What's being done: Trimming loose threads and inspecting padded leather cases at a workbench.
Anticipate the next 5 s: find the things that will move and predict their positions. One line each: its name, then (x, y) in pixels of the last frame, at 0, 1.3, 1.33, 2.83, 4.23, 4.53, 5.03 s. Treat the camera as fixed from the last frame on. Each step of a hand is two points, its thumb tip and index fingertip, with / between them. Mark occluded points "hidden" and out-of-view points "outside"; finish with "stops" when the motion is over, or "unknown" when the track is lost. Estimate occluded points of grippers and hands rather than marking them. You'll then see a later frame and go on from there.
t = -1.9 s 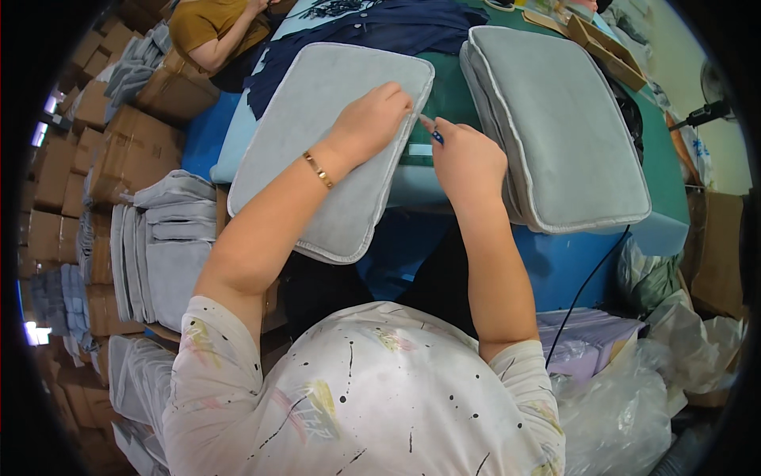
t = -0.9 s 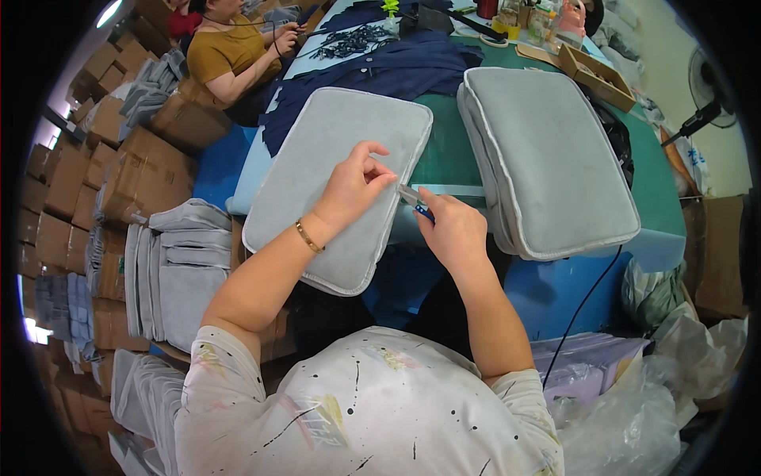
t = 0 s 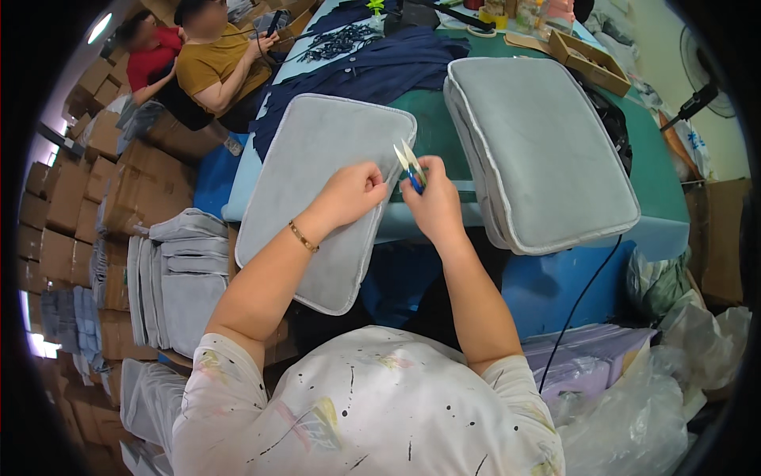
blue-handled thread snips: (411, 169) (402, 197) (402, 197) (474, 234) (473, 222) (489, 223) (468, 230)
gray padded case: (326, 193) (325, 196) (325, 195) (275, 156) (349, 183) (342, 179) (357, 159)
left hand: (384, 183)/(374, 185) (383, 173)/(375, 179) (383, 173)/(375, 179) (281, 265)/(245, 240) (276, 239)/(295, 236) (300, 243)/(301, 229) (371, 251)/(365, 239)
right hand: (406, 183)/(422, 165) (400, 207)/(410, 187) (400, 207)/(410, 187) (455, 238)/(466, 223) (453, 230)/(462, 219) (457, 229)/(473, 204) (442, 235)/(462, 209)

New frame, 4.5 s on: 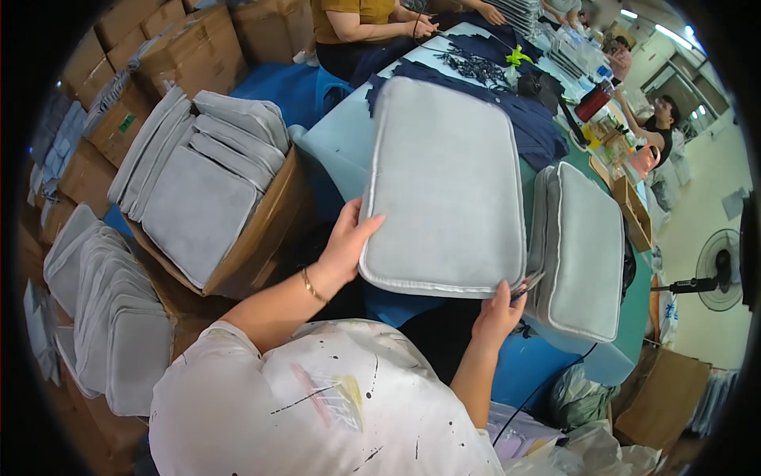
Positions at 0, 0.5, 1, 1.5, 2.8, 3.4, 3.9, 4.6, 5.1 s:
blue-handled thread snips: (524, 289) (504, 285) (520, 265) (493, 274) (477, 258) (465, 250) (475, 271) (443, 241) (485, 267)
gray padded case: (446, 188) (457, 178) (450, 178) (448, 170) (442, 171) (441, 173) (444, 174) stops
left hand: (381, 215)/(376, 201) (429, 258)/(426, 244) (356, 167)/(348, 145) (441, 235)/(457, 215) (455, 218)/(455, 199) (457, 222)/(453, 201) (418, 221)/(433, 203) (424, 216)/(426, 213) (430, 256)/(436, 243)
right hand: (502, 281)/(518, 268) (485, 277)/(508, 267) (500, 260)/(519, 248) (479, 268)/(501, 259) (471, 263)/(488, 250) (462, 259)/(473, 253) (464, 275)/(482, 266) (438, 247)/(454, 241) (474, 271)/(489, 267)

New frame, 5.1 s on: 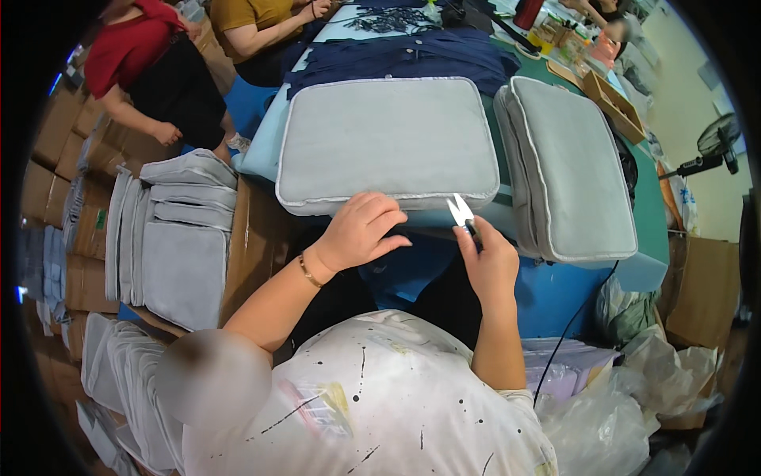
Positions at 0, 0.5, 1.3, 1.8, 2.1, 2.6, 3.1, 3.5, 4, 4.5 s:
blue-handled thread snips: (466, 221) (467, 233) (435, 225) (440, 233) (463, 254) (431, 219) (434, 224) (485, 240) (472, 221) (470, 231)
left hand: (402, 232)/(402, 217) (417, 213)/(421, 202) (407, 224)/(410, 220) (407, 229)/(410, 225) (420, 222)/(410, 214) (406, 208)/(403, 205) (408, 213)/(406, 210) (440, 200)/(441, 195) (439, 200)/(445, 192) (450, 207)/(454, 203)
right hand: (456, 230)/(471, 219) (452, 236)/(470, 228) (432, 231)/(442, 223) (443, 242)/(453, 235) (457, 260)/(465, 250) (428, 227)/(442, 229) (435, 232)/(451, 240) (461, 237)/(478, 233) (453, 214)/(469, 220) (458, 228)/(474, 225)

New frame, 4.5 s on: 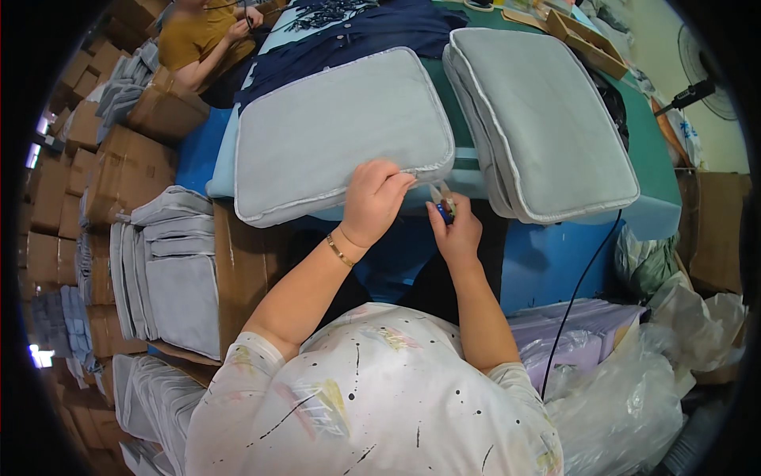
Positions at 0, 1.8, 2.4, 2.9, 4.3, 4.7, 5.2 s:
blue-handled thread snips: (444, 205) (419, 208) (421, 202) (464, 197) (425, 233) (456, 203) (479, 188)
gray padded case: (344, 132) (344, 134) (343, 134) (332, 141) (304, 181) (307, 185) (326, 164)
left hand: (409, 185)/(410, 180) (399, 208)/(395, 210) (401, 203)/(394, 201) (347, 250)/(345, 249) (248, 217)/(270, 197) (245, 237)/(271, 218) (334, 279)/(316, 238)
right hand: (429, 204)/(448, 197) (413, 214)/(428, 205) (415, 207)/(429, 200) (442, 195)/(457, 183) (436, 222)/(427, 207) (436, 199)/(440, 177) (445, 190)/(484, 151)

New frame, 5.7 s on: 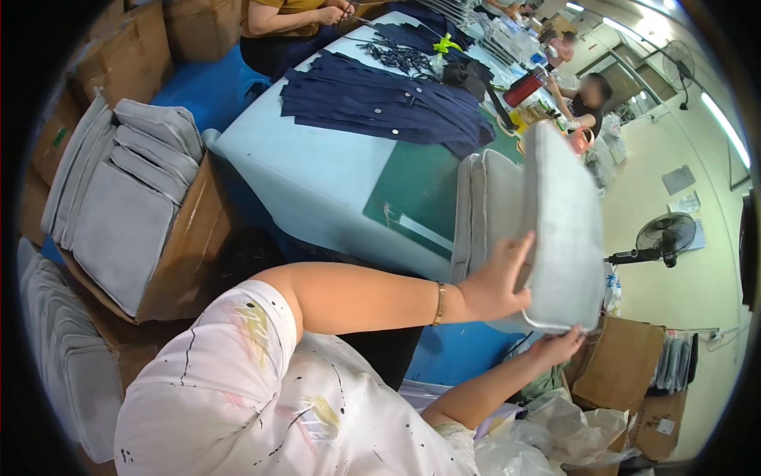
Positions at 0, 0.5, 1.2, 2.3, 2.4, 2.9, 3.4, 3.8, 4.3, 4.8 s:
blue-handled thread snips: (507, 311) (552, 341) (406, 288) (416, 262) (413, 281) (389, 249) (354, 233) (374, 244) (353, 242) (352, 236)
gray padded case: (561, 228) (528, 233) stops
gray padded case: (159, 123) (159, 123) (163, 121) (345, 165) (352, 169) (348, 164) (349, 166) stops
left hand: (524, 298)/(528, 231) (249, 174)/(230, 134) (165, 116)/(174, 95) (346, 246)/(348, 234) (331, 226)/(333, 210) (333, 213)/(338, 208) (338, 203)/(335, 202) (325, 216)/(318, 204) (329, 219)/(325, 213) (328, 225)/(321, 221)
right hand: (580, 327)/(585, 328) (547, 321)/(560, 317) (385, 289)/(402, 270) (399, 256)/(413, 246) (392, 272)/(414, 262) (377, 257)/(400, 236) (354, 240)/(365, 235) (371, 253)/(380, 243) (356, 255)/(362, 248) (354, 244)/(359, 247)

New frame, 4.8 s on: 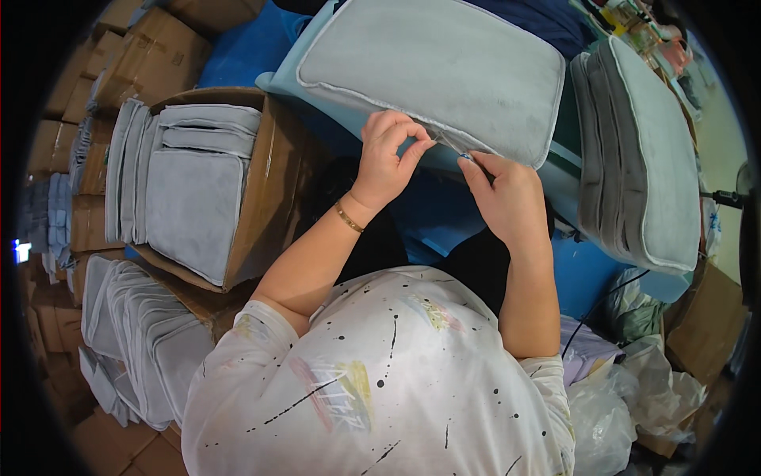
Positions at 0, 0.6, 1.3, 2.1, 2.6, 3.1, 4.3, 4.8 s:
blue-handled thread snips: (461, 152) (463, 165) (524, 177) (551, 220) (538, 223) (543, 171) (515, 172) (490, 158)
gray padded case: (436, 75) (433, 71) (436, 65) (331, 46) (435, 69) stops
left hand: (429, 142)/(420, 137) (423, 165)/(414, 160) (374, 116)/(372, 117) (309, 79)/(263, 42) (432, 140)/(459, 106) (491, 132)/(489, 123) (457, 134)/(454, 119) (452, 119)/(443, 106)
right hand: (467, 162)/(471, 165) (469, 178)/(474, 175) (506, 174)/(524, 161) (532, 215)/(535, 211) (523, 223)/(531, 212) (534, 176)/(542, 160) (517, 180)/(531, 171) (490, 165)/(504, 156)

